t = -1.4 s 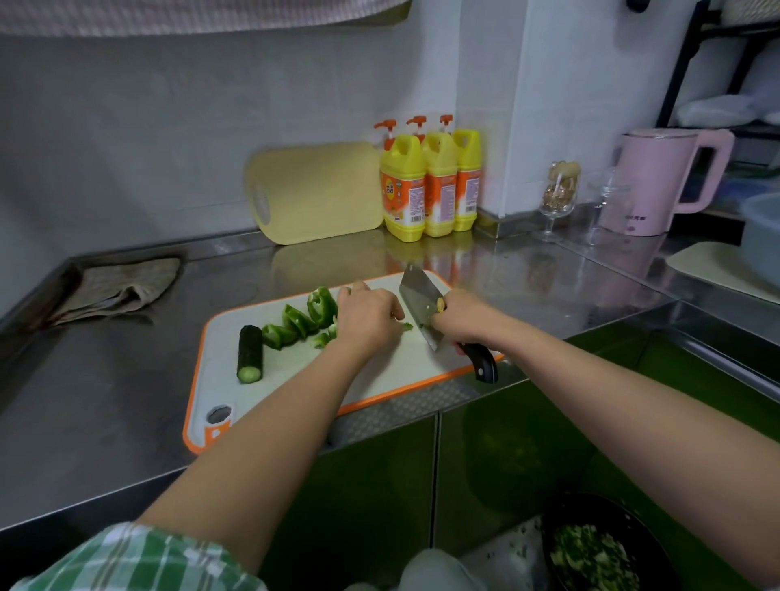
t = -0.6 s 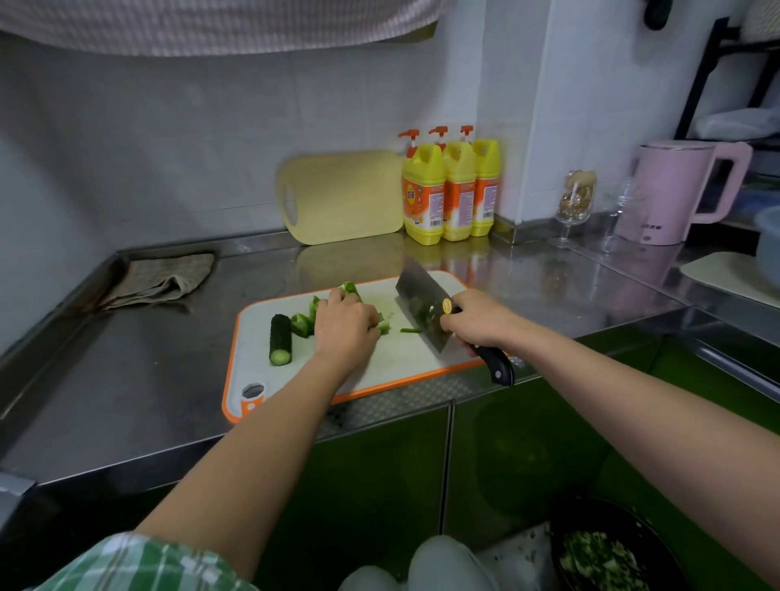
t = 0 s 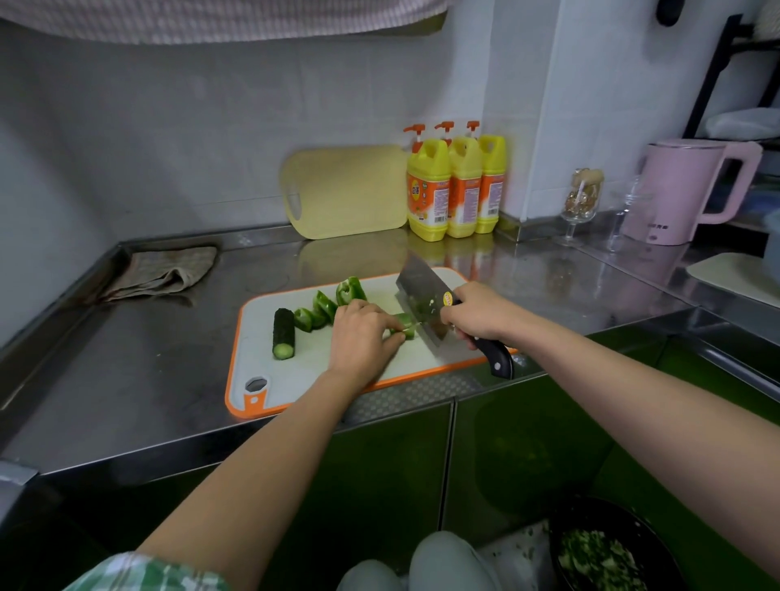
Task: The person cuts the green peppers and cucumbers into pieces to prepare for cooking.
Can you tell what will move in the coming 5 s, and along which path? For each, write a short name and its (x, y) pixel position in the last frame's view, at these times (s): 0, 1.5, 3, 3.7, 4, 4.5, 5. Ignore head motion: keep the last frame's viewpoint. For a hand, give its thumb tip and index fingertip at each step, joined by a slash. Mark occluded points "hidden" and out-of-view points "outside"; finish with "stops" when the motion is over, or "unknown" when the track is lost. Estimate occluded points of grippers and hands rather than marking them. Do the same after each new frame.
cleaver with black handle: (436, 305) (419, 306) (419, 306) (411, 318) (413, 308) (421, 314) (422, 319)
right hand: (451, 314)/(452, 318) (438, 314)/(436, 322) (433, 316)/(436, 322) (425, 339)/(429, 336) (426, 320)/(427, 324) (436, 322)/(435, 331) (433, 328)/(438, 336)

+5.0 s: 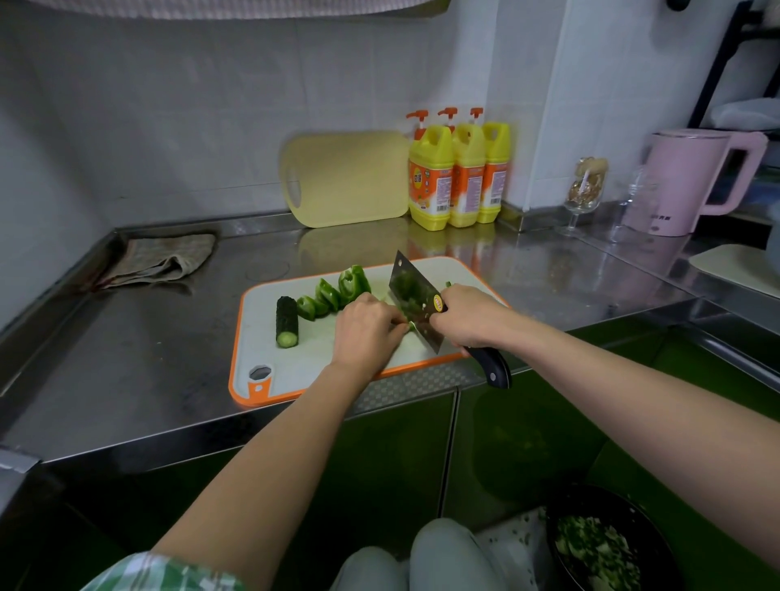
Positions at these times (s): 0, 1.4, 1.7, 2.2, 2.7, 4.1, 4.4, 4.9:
cleaver with black handle: (428, 307) (410, 297) (418, 302) (463, 264) (477, 268) (450, 290) stops
green pepper strips: (409, 325) (405, 320) (411, 318) (421, 315) (423, 315) (418, 320) stops
left hand: (407, 320)/(402, 317) (404, 324)/(399, 320) (394, 301)/(387, 305) (404, 312)/(412, 301) (406, 320)/(441, 292) (390, 315)/(394, 291) (384, 313)/(399, 302) (395, 300)/(388, 296)
right hand: (439, 317)/(444, 324) (428, 310)/(428, 318) (434, 310)/(436, 321) (471, 275)/(473, 282) (484, 282)/(487, 287) (462, 301)/(469, 305) stops

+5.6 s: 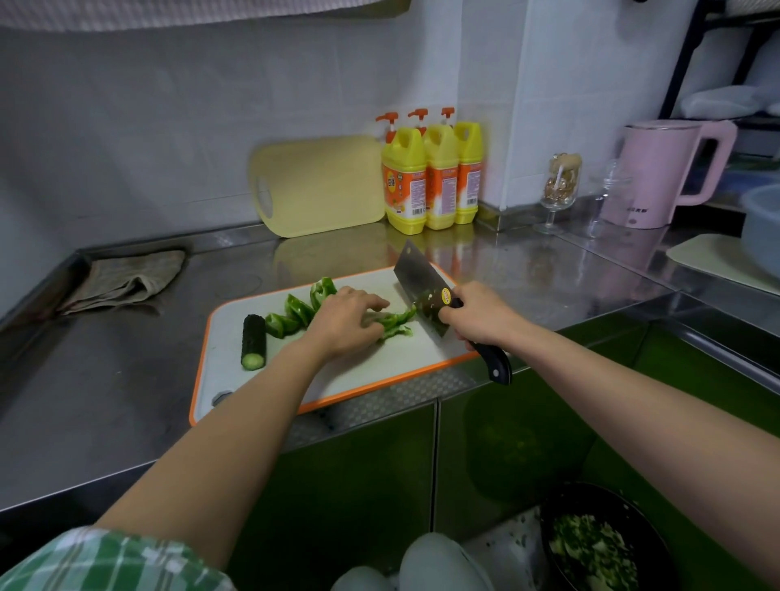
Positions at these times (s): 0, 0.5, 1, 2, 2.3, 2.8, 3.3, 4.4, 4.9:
cleaver with black handle: (434, 300) (426, 309) (420, 303) (412, 304) (403, 303) (407, 312) (407, 302) (398, 314) (398, 313)
left hand: (382, 323)/(385, 302) (393, 328)/(391, 317) (398, 327)/(392, 305) (383, 332)/(383, 321) (383, 331)/(385, 321) (386, 330)/(384, 320) (385, 330)/(377, 322) (382, 334)/(384, 323) (375, 335)/(379, 326)
right hand: (449, 310)/(452, 316) (439, 319)/(447, 326) (435, 307)/(440, 315) (432, 308)/(436, 313) (416, 311)/(421, 318) (424, 318)/(427, 323) (424, 308)/(428, 315) (415, 324)/(417, 331) (416, 321)/(420, 327)

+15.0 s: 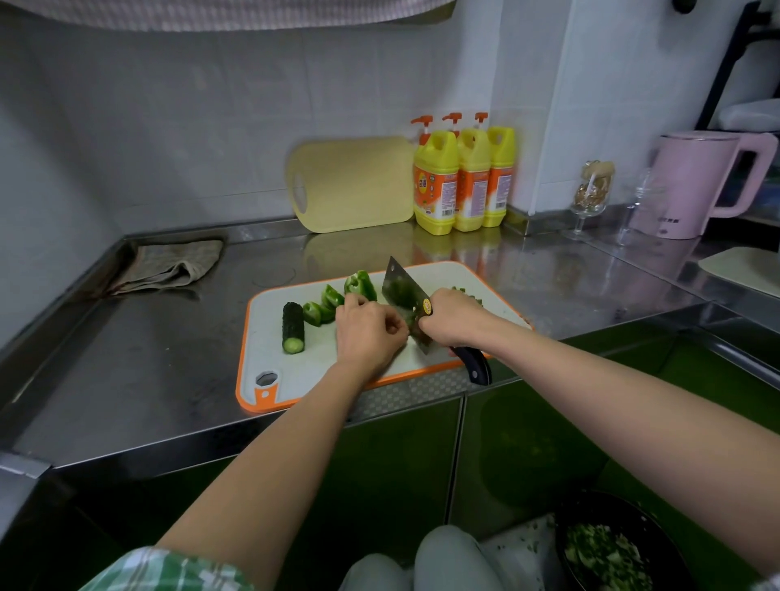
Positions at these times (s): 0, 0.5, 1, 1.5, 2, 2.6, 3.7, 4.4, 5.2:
cleaver with black handle: (417, 308) (416, 314) (417, 317) (434, 310) (448, 306) (469, 304) (429, 300) (424, 300) (435, 290)
green pepper chunk: hidden (382, 320) (370, 316) (375, 303) hidden hidden (369, 324) stops
left hand: (401, 323)/(399, 327) (381, 320)/(367, 303) (366, 313)/(359, 310) (378, 309)/(372, 301) (409, 321)/(411, 313) (410, 321)/(410, 313) (421, 297)/(439, 299) (412, 295)/(428, 302) (406, 282)/(418, 297)
right hand: (433, 320)/(436, 328) (429, 325)/(430, 336) (428, 326)/(431, 337) (450, 321)/(454, 324) (464, 317)/(472, 317) (485, 315)/(488, 317) (448, 303)/(431, 284) (439, 292)/(436, 287) (437, 298)/(435, 297)

